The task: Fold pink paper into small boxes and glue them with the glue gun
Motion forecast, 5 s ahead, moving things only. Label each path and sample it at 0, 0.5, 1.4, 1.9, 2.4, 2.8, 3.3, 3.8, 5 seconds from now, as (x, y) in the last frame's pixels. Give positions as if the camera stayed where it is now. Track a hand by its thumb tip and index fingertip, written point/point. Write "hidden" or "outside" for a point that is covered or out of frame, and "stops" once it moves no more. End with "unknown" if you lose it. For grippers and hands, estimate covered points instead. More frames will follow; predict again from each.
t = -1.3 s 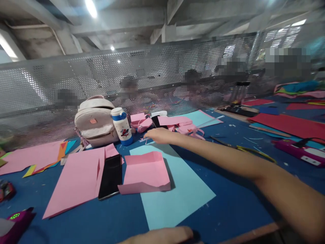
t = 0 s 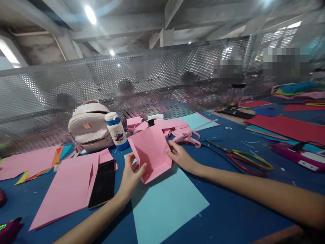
folded pink paper box: (151, 154) (154, 156) (153, 159) (154, 164) (159, 174) (158, 180) (163, 195) (160, 189) (161, 189)
left hand: (147, 161)/(140, 156) (148, 161)/(148, 158) (145, 160)/(151, 154) (150, 165)/(152, 162) (157, 170)/(152, 177) (160, 181)/(158, 171) (160, 191)/(162, 177) (157, 184)/(159, 174) (156, 165)/(148, 181)
right hand: (165, 150)/(169, 151) (165, 152)/(168, 155) (165, 157)/(167, 158) (162, 162)/(164, 156) (163, 167)/(162, 165) (162, 172)/(161, 169) (163, 190)/(150, 175) (161, 183)/(154, 177) (160, 186)/(148, 164)

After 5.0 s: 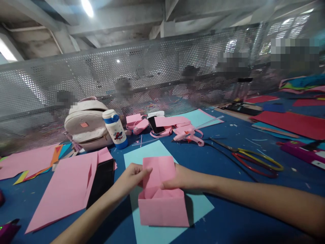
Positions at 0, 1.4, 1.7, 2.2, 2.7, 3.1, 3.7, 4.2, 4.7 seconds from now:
folded pink paper box: (161, 192) (166, 162) (165, 161) (148, 147) (159, 158) (162, 160) (161, 162) (158, 162) (157, 164)
left hand: (156, 168)/(147, 184) (157, 178)/(158, 164) (155, 173)/(156, 164) (141, 162)/(142, 149) (153, 175)/(158, 161) (155, 175)/(159, 166) (155, 174)/(160, 170) (156, 175)/(158, 172) (156, 181)/(146, 151)
right hand: (161, 191)/(148, 166) (162, 160)/(160, 156) (163, 158)/(160, 154) (167, 154)/(167, 157) (158, 173)/(155, 177) (159, 172)/(154, 179) (158, 171)/(160, 185) (159, 175)/(159, 171) (159, 173)/(160, 173)

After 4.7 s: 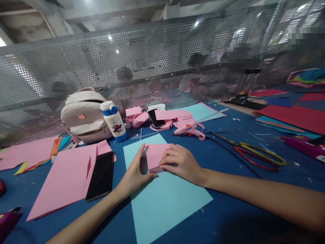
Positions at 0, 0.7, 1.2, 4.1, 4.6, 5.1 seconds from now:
folded pink paper box: (157, 157) (154, 158) (153, 154) (147, 146) (146, 145) (143, 143)
left hand: (156, 173)/(145, 144) (154, 172)/(138, 140) (152, 165)/(134, 139) (146, 160)/(129, 140) (146, 160)/(128, 139) (144, 157)/(125, 139)
right hand: (159, 166)/(160, 166) (160, 166)/(159, 166) (162, 160)/(160, 161) unknown

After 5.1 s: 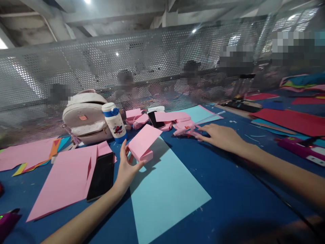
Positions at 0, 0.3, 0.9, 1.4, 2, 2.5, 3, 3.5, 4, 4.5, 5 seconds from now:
folded pink paper box: (144, 144) (145, 143) (151, 142) (152, 143) (151, 143) (151, 142) (150, 143) (150, 143) (149, 142) (148, 142) (146, 142)
pink glue gun: (188, 130) (187, 130) (182, 141) (174, 148) (173, 150) (173, 150) (175, 148) (175, 147) (178, 145) (180, 142) (181, 141)
left hand: (145, 157)/(126, 139) (145, 158)/(126, 139) (151, 163)/(129, 137) (151, 165)/(129, 139) (151, 164)/(129, 139) (151, 164)/(129, 139) (150, 162)/(129, 138) (150, 163)/(129, 138) (149, 161)/(129, 138) (148, 160)/(128, 138) (146, 157)/(128, 138)

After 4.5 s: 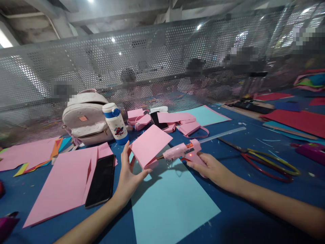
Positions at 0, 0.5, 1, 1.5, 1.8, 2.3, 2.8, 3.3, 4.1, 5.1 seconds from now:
pink glue gun: (187, 150) (188, 149) (187, 150) (184, 153) (182, 155) (178, 156) (184, 152) (187, 149) stops
left hand: (150, 167)/(129, 142) (148, 164)/(128, 141) (150, 165)/(130, 142) (151, 166)/(132, 142) (152, 166)/(133, 142) (153, 167)/(134, 143) (151, 166)/(132, 143) (148, 162)/(131, 143) (149, 163)/(131, 143) (145, 160)/(130, 143)
right hand: (185, 162)/(194, 168) (186, 159)/(194, 166) (185, 161)/(189, 167) (182, 162)/(183, 165) (181, 165)/(178, 165) (178, 167)/(176, 167) (182, 163)/(178, 161) (185, 159)/(184, 160) (184, 160)/(185, 163) (186, 158)/(189, 164)

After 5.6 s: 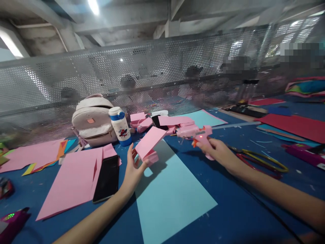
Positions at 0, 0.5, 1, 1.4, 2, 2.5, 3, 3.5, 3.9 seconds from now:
folded pink paper box: (150, 145) (149, 146) (149, 146) (153, 150) (156, 158) stops
pink glue gun: (199, 135) (213, 146) stops
right hand: (194, 142)/(199, 150) (212, 150)/(215, 157) (226, 169)/(222, 163) (170, 153)/(163, 147) (170, 153)/(165, 154) (169, 157)/(163, 158) (169, 159)/(161, 159) stops

